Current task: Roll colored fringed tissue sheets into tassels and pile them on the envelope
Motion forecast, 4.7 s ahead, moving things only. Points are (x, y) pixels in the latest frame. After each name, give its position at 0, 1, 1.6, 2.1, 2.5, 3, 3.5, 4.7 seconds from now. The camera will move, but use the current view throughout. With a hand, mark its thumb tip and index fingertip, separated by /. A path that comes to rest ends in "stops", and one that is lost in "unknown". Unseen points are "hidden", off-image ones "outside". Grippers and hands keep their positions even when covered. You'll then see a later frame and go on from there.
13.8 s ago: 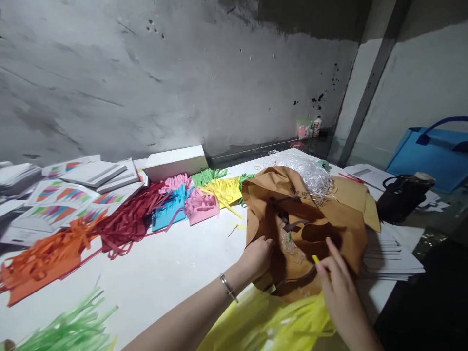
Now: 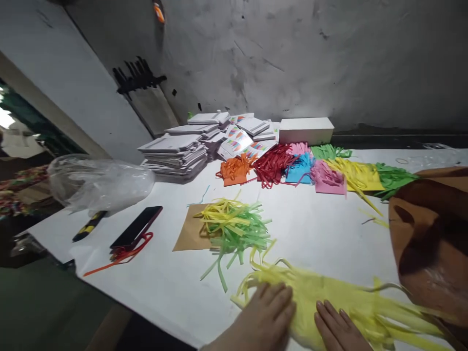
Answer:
yellow fringed tissue sheet: (311, 304) (322, 304) (313, 296) (313, 300) (310, 297) (306, 298) (309, 300) (304, 297)
left hand: (289, 324)/(295, 309) (300, 302)/(299, 318) (290, 280)/(293, 284) (296, 298)/(298, 309) (288, 282)/(287, 295) (294, 293)/(297, 301) (284, 290)/(289, 299) (295, 294)/(295, 302)

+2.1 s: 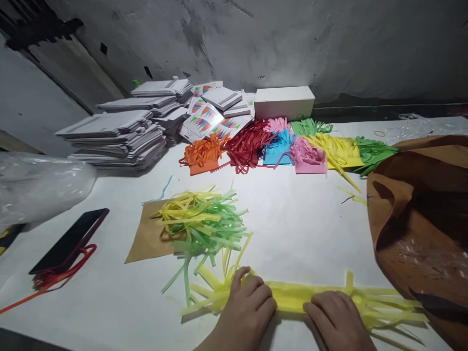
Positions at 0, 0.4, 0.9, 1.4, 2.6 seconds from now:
yellow fringed tissue sheet: (291, 296) (288, 292) (283, 298) (287, 297) (281, 296)
left hand: (272, 299)/(275, 310) (264, 280)/(264, 293) (270, 295)/(273, 303) (259, 293)/(265, 302) (272, 293)/(272, 302)
right hand: (315, 310)/(304, 309) (311, 281)/(311, 290) (295, 305)/(285, 303) (317, 297)/(311, 297) (297, 303)/(285, 306)

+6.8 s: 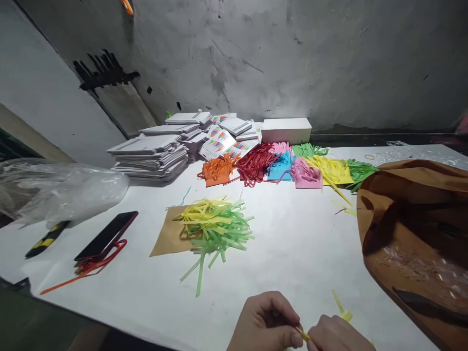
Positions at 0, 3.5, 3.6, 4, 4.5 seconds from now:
yellow fringed tissue sheet: (304, 335) (202, 189) stops

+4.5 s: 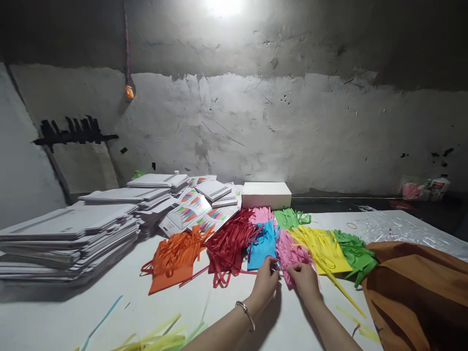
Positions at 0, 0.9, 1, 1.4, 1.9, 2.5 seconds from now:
left hand: (282, 265)/(281, 263) (287, 269)/(285, 267) (288, 269)/(285, 269) (288, 269)/(285, 270) (284, 265)/(283, 267) (286, 267)/(284, 274)
right hand: (285, 265)/(288, 269) (282, 265)/(287, 262) (284, 262)/(288, 258) (286, 275)/(290, 275) (286, 272)/(291, 272) (288, 268)/(291, 271)

